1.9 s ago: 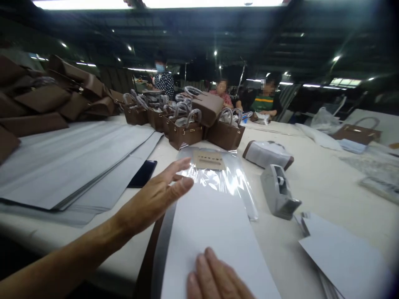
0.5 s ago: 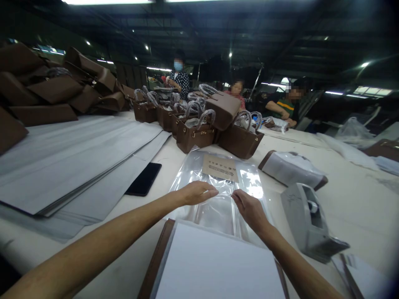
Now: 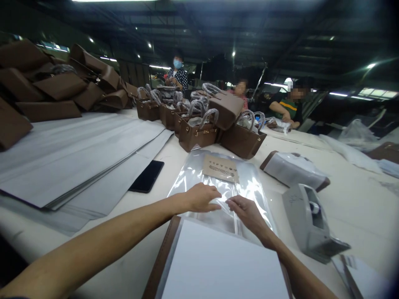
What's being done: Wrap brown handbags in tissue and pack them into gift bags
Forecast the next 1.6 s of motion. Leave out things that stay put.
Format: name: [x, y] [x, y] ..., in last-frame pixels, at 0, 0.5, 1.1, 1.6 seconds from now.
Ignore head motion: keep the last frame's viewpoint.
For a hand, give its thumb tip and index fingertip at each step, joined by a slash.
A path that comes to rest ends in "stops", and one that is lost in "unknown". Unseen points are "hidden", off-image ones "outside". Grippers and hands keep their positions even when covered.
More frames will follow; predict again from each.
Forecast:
left hand: [220, 208]/[219, 201] [189, 180]/[189, 182] [195, 186]/[197, 176] [184, 194]/[194, 184]
right hand: [231, 201]/[230, 207] [239, 212]/[241, 215] [262, 210]/[262, 212] [272, 238]/[271, 232]

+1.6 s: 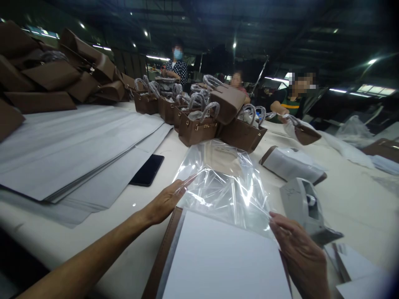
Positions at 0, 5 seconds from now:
brown handbag wrapped in tissue: [217, 257] [218, 268]
clear plastic gift bag with logo: [224, 187] [215, 230]
left hand: [187, 185]/[196, 176] [145, 249]/[155, 234]

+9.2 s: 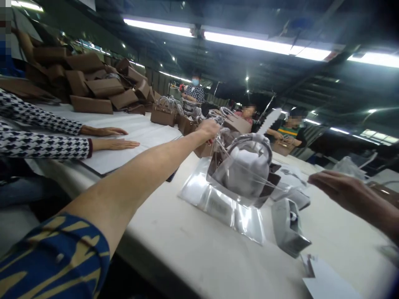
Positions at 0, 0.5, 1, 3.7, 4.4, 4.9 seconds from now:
brown handbag wrapped in tissue: [242, 173] [238, 188] [244, 225] [262, 234] [249, 240] [266, 229]
clear plastic gift bag with logo: [243, 170] [245, 179] [249, 216] [267, 227] [257, 233] [269, 224]
white card sheet: [232, 195] [234, 211] [234, 247] [251, 248] [241, 258] [257, 241]
left hand: [221, 134]/[216, 141] [234, 104]/[234, 110] [214, 143]/[214, 149] unknown

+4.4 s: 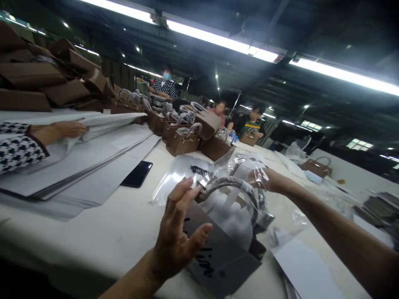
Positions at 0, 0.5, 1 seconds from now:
brown handbag wrapped in tissue: [224, 233] [232, 225] [225, 225]
white card sheet: [218, 253] [224, 240] [216, 241]
left hand: [204, 226]/[197, 193] [268, 205]/[286, 180] [252, 189]/[256, 182]

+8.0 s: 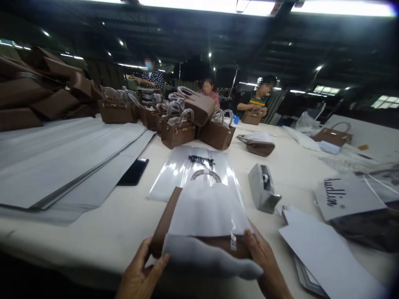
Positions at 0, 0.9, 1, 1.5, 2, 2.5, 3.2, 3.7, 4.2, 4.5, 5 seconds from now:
strip of clear tape: hidden hidden hidden hidden hidden hidden [272, 189] [280, 184] [274, 216] [239, 240] [227, 252]
left hand: [167, 254]/[162, 241] [237, 222]/[243, 217] [240, 225]/[248, 219] [241, 248]/[249, 242] [238, 259]/[245, 248] [221, 263]/[232, 257] [217, 254]/[226, 254] [215, 253]/[227, 252] [217, 264]/[227, 254] [216, 264]/[226, 253] [217, 265]/[227, 257]
right hand: [249, 233]/[244, 216] [257, 252]/[253, 253] [255, 248]/[252, 249] [251, 239]/[249, 242] [256, 269]/[259, 249] [243, 269]/[240, 257] [273, 185]/[274, 188] [283, 184]/[284, 188] [273, 207]/[277, 212] [242, 230]/[249, 241] [226, 250]/[237, 264]

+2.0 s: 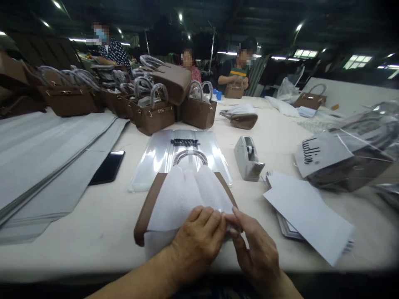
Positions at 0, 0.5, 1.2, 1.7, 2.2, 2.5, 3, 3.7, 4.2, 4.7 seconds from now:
strip of clear tape: hidden hidden [254, 158] [262, 153] [257, 183] [219, 216] [209, 229] [226, 232] [224, 235] [225, 236]
left hand: [221, 232]/[228, 220] [205, 241]/[214, 232] [198, 234]/[210, 231] [197, 232]/[210, 228] [202, 241]/[210, 230] [200, 242]/[209, 229] [200, 243]/[210, 233] [204, 238]/[211, 232] [206, 239]/[213, 232] [210, 248]/[225, 234]
right hand: [238, 238]/[237, 222] [228, 238]/[222, 230] [255, 154]/[256, 157] [264, 152]/[265, 155] [256, 175]/[259, 179] [220, 206]/[230, 214] [207, 227]/[221, 237] [232, 234]/[234, 242] [224, 240]/[230, 255] [224, 237]/[231, 256]

